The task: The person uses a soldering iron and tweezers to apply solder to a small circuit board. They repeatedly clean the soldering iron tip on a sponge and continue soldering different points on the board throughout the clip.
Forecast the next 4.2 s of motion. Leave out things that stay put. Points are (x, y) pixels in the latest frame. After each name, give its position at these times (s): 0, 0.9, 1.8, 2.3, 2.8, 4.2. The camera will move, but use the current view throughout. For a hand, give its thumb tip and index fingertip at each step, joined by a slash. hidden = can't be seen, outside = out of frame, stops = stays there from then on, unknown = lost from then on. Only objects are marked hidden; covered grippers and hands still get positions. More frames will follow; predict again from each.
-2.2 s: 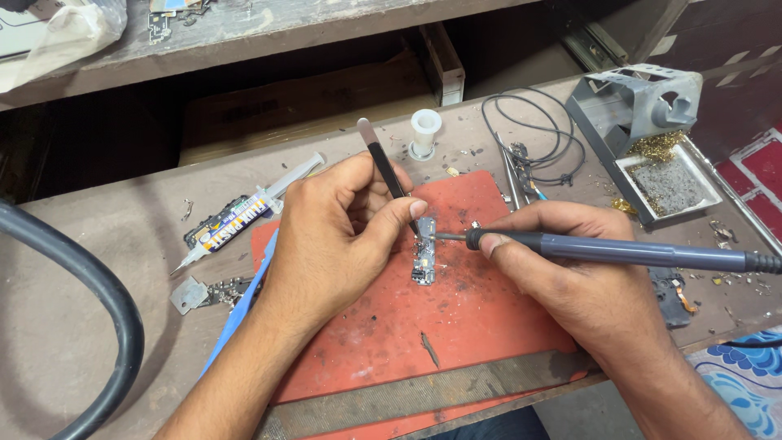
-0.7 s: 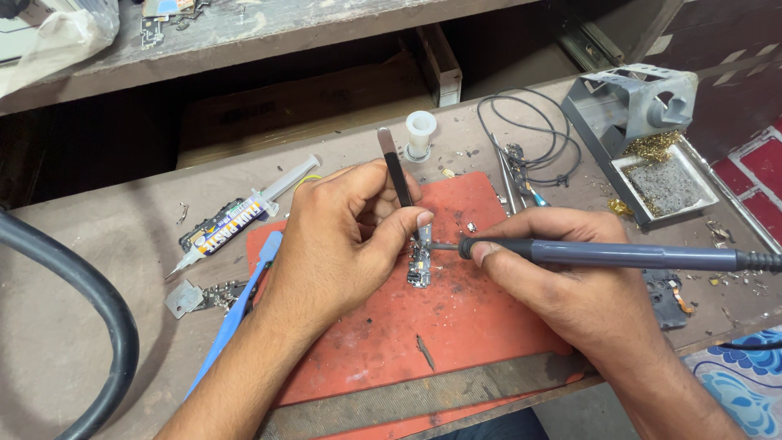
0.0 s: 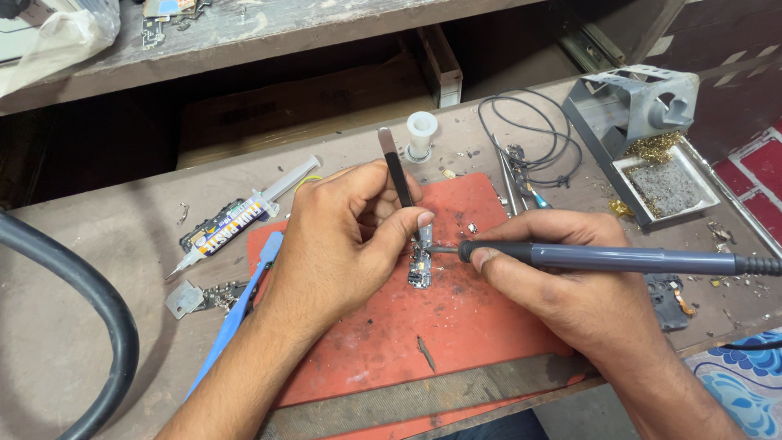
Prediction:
left hand: (425, 213)/(399, 219) (425, 211)/(385, 227) (423, 212)/(383, 227) (422, 212)/(384, 226) (422, 213)/(387, 227) (423, 210)/(387, 220)

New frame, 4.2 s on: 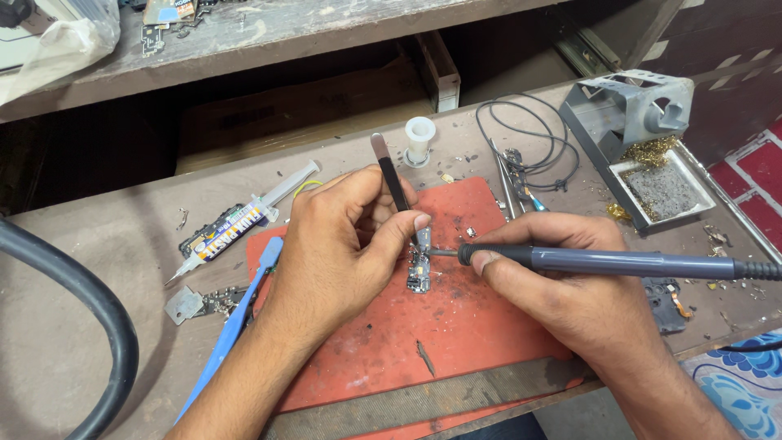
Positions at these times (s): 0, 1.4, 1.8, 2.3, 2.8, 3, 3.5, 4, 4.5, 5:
black tweezers: (395, 187) (396, 187) (397, 187) (395, 188) (393, 187) (392, 186) (392, 187) (391, 188) (387, 184) (346, 170)
left hand: (421, 214)/(385, 225) (419, 217)/(383, 227) (420, 216)/(384, 226) (419, 215)/(392, 220) (415, 214)/(397, 219) (417, 215)/(401, 218) (416, 216)/(396, 219) (415, 215)/(394, 218) (415, 213)/(392, 217) (375, 187)/(365, 170)
right hand: (485, 263)/(478, 253) (484, 261)/(478, 253) (481, 261)/(477, 254) (483, 264)/(478, 256) (481, 263)/(476, 253) (481, 262)/(477, 253) (481, 265)/(477, 256) (488, 254)/(481, 247) (489, 254)/(482, 247) (488, 249)/(477, 220)

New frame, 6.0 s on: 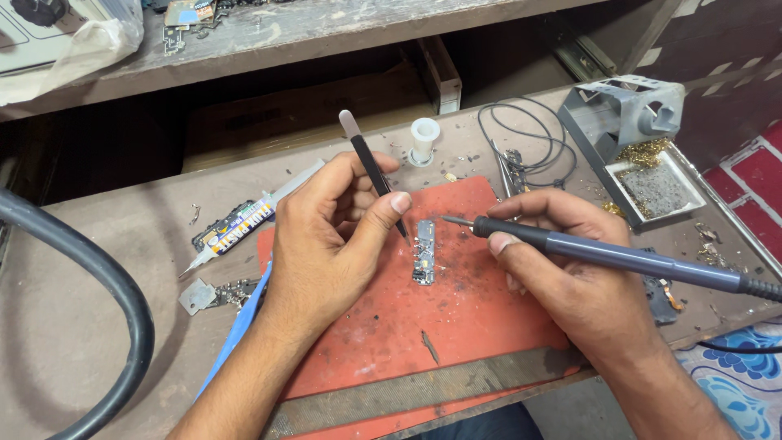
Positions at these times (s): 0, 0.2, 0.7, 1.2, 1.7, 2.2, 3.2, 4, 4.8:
blue-grey soldering iron: (608, 255) (608, 257) (606, 258) (606, 257) (607, 258) (581, 267) (589, 267) (548, 283) (532, 286)
black tweezers: (375, 176) (388, 190) (396, 200) (400, 201) (358, 180) stops
small narrow circuit board: (424, 252) (424, 252) (421, 256) (423, 258) (406, 231) (432, 239) (430, 239) (434, 230) (434, 241)
left hand: (401, 198)/(392, 174) (415, 218)/(401, 203) (417, 227)/(393, 227) (422, 229)/(392, 228) (388, 192)/(370, 196) (404, 201)/(391, 193) (403, 201)/(391, 194) (402, 193)/(387, 191) (396, 193)/(381, 176)
right hand: (496, 244)/(492, 221) (498, 244)/(491, 221) (496, 246)/(491, 219) (497, 247)/(491, 220) (500, 242)/(491, 219) (478, 248)/(471, 202) (503, 227)/(502, 182) (446, 282)/(464, 208) (467, 255)/(463, 210)

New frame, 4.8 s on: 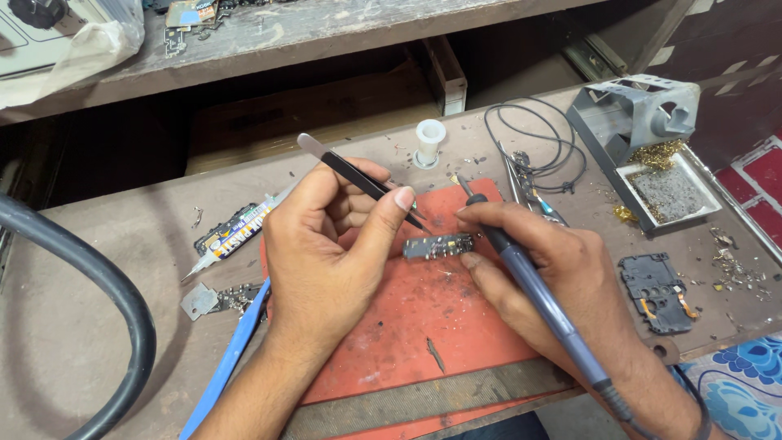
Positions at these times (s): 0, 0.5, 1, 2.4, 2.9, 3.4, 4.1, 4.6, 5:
blue-grey soldering iron: (539, 293) (617, 268) (635, 259) (622, 241) (619, 274) (614, 281) (614, 278) (615, 277) (625, 266)
black tweezers: (364, 183) (370, 185) (376, 188) (403, 205) (402, 204) stops
left hand: (400, 198)/(384, 181) (405, 202)/(390, 189) (407, 210)/(392, 200) (434, 231)/(413, 233) (433, 230)/(402, 243) (432, 228)/(408, 236) (428, 229)/(410, 232) (428, 228)/(405, 237) (429, 227)/(410, 233)
right hand: (472, 261)/(468, 214) (522, 217)/(506, 184) (510, 233)/(495, 210) (505, 254)/(502, 250) (499, 264)/(501, 263) (496, 271)/(499, 265) (496, 268)/(497, 266) (498, 267)/(499, 264) (508, 259)/(506, 258)

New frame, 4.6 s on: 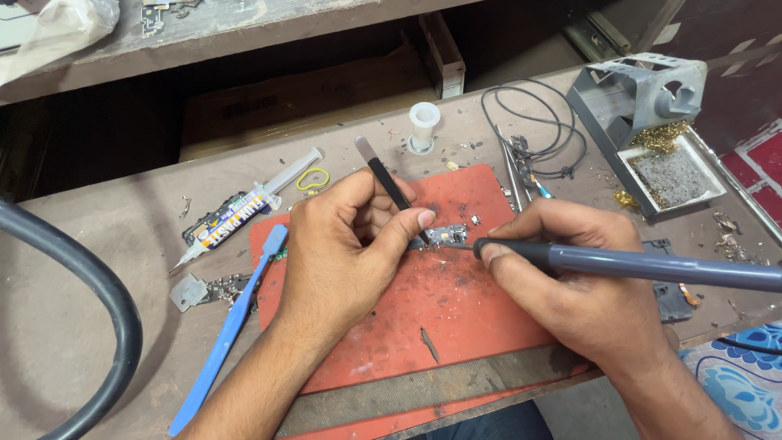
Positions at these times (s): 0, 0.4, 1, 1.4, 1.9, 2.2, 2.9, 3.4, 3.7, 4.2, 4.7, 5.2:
left hand: (424, 214)/(399, 224) (425, 213)/(405, 219) (417, 206)/(403, 202) (422, 213)/(406, 213) (425, 212)/(406, 212) (426, 211)/(406, 213) (424, 210)/(408, 213) (425, 212)/(406, 213) (426, 211)/(405, 214) (424, 211)/(406, 214) (423, 210)/(407, 213) (423, 209)/(409, 208)

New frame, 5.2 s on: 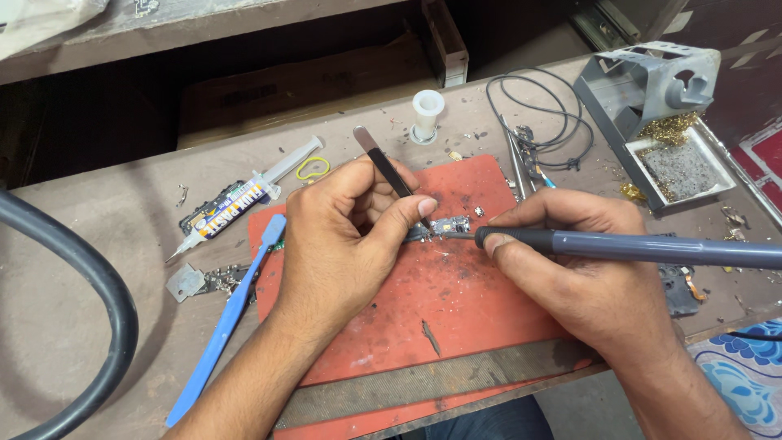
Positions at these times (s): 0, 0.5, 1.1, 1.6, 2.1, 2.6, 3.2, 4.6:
left hand: (425, 199)/(410, 199) (423, 200)/(409, 199) (422, 201)/(408, 200) (423, 200)/(409, 199) (423, 202)/(406, 202) (425, 201)/(408, 201) (422, 199)/(408, 198) (410, 194)/(390, 205)

